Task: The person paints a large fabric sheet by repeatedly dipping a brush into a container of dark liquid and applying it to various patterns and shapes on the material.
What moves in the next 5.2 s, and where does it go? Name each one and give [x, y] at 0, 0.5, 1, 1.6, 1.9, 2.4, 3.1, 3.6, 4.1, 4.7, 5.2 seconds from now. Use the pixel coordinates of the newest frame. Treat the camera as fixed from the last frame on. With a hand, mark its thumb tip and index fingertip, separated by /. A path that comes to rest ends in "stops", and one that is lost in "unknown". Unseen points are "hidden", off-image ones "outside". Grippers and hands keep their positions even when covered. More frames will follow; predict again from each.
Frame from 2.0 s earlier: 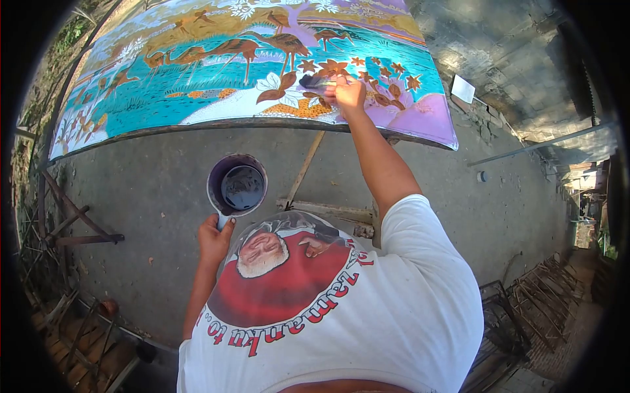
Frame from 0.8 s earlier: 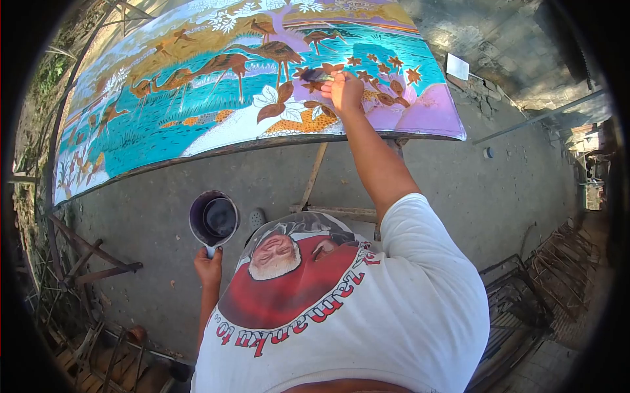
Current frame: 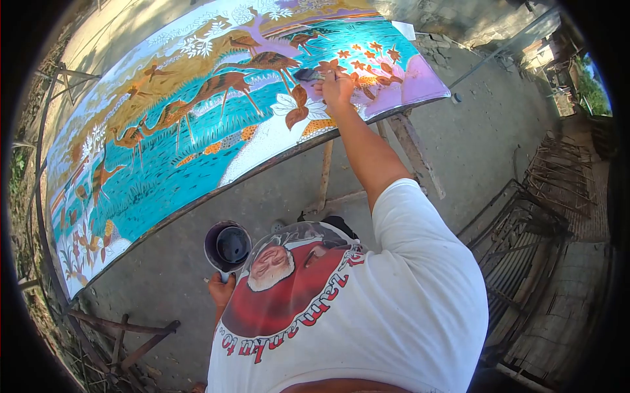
plastic dye scoop with handle: [227, 247] [224, 256] hidden hidden hidden hidden [256, 214] [293, 196] [266, 203] stops
flat paintbrush: [317, 76] [350, 68] [349, 76] [383, 75] [374, 70] [372, 82] [279, 210] [355, 162] [373, 117] [374, 112] [316, 129]
right hand: [327, 68]/[320, 72] [355, 63]/[352, 64] [363, 69]/[356, 72] [394, 70]/[389, 71] [388, 65]/[383, 65] [387, 77]/[383, 79] [288, 206]/[284, 203] [390, 158]/[376, 159] [395, 106]/[389, 111] [397, 101]/[390, 106] [333, 114]/[328, 123]

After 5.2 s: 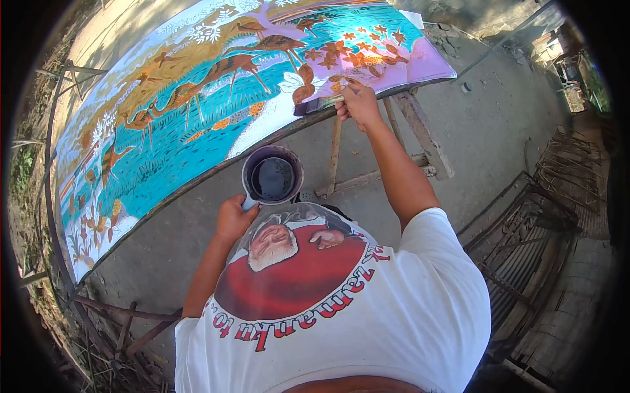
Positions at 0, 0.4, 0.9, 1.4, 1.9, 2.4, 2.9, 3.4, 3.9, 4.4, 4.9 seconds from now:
plastic dye scoop with handle: [272, 176] [274, 178] [265, 180] [249, 191] [242, 200] [242, 201] [238, 205] [244, 199] [238, 196] [219, 208] [218, 215]
flat paintbrush: [323, 102] [295, 166] [323, 115] [320, 104] [324, 91] [304, 92] [305, 90] [281, 122] [261, 159] [289, 114] [264, 125]
left hand: [257, 205]/[246, 207] [259, 206]/[246, 207] [252, 211]/[241, 214] [241, 222]/[232, 228] [238, 230]/[229, 237] [239, 231]/[229, 240] [236, 235]/[227, 244] [239, 231]/[230, 237] [233, 229]/[225, 236] [220, 238]/[214, 247] [220, 244]/[215, 254]
right hand: [340, 87]/[335, 96] [300, 153]/[301, 157] [350, 100]/[341, 106] [342, 88]/[337, 95] [341, 77]/[338, 83] [320, 74]/[317, 82] [320, 68]/[317, 77] [292, 99]/[292, 107] [278, 140]/[274, 149] [308, 91]/[304, 99] [279, 98]/[279, 106]

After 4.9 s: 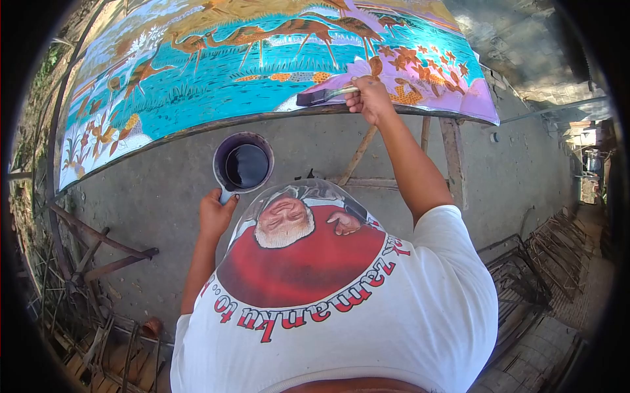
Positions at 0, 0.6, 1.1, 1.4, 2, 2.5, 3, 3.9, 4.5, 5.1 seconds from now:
plastic dye scoop with handle: [243, 163] [246, 167] [249, 164] [252, 163] [251, 164] [263, 160] [293, 151] [254, 161] [243, 166] [237, 178]
flat paintbrush: [327, 94] [397, 92] [400, 71] [381, 64] [392, 58] [425, 88] [309, 158] [355, 50] [376, 47] [338, 35]
left hand: [234, 194]/[225, 202] [237, 198]/[227, 206] [240, 194]/[230, 203] [243, 193]/[234, 202] [243, 195]/[235, 203] [246, 187]/[234, 191] [268, 176]/[256, 177] [248, 192]/[240, 200] [239, 196]/[233, 204] [236, 207]/[231, 215]
right hand: [352, 76]/[348, 84] [424, 82]/[417, 87] [417, 67]/[410, 69] [398, 60]/[390, 61] [399, 55]/[394, 54] [432, 77]/[435, 81] [315, 154]/[315, 149] [371, 45]/[365, 48] [387, 44]/[381, 44] [343, 30]/[339, 32]

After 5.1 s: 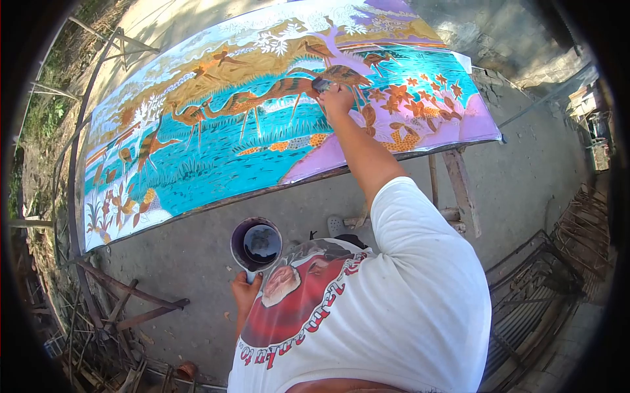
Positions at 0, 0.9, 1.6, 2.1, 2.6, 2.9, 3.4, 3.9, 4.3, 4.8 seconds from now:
plastic dye scoop with handle: [256, 245] [255, 246] [281, 227] [310, 205] [293, 163] [288, 153] [289, 141] [280, 143] [260, 150] [255, 154]
flat paintbrush: [327, 86] [314, 78] [312, 208] [351, 179] [392, 89] [398, 86] [366, 77] [324, 68] [303, 68] [311, 65]
left hand: [258, 271]/[255, 278] [257, 273]/[253, 280] [264, 252]/[253, 252] [279, 237]/[270, 237] [273, 202]/[269, 202] [276, 192]/[273, 195] [283, 178]/[277, 188] [275, 182]/[267, 193] [254, 190]/[251, 196] [247, 192]/[240, 200]
right hand: [331, 81]/[328, 83] [320, 71]/[315, 75] [324, 196]/[320, 197] [398, 173]/[379, 172] [406, 84]/[400, 85] [408, 82]/[401, 84] [378, 74]/[372, 76] [330, 62]/[327, 65] [308, 63]/[305, 68] [315, 59]/[313, 61]

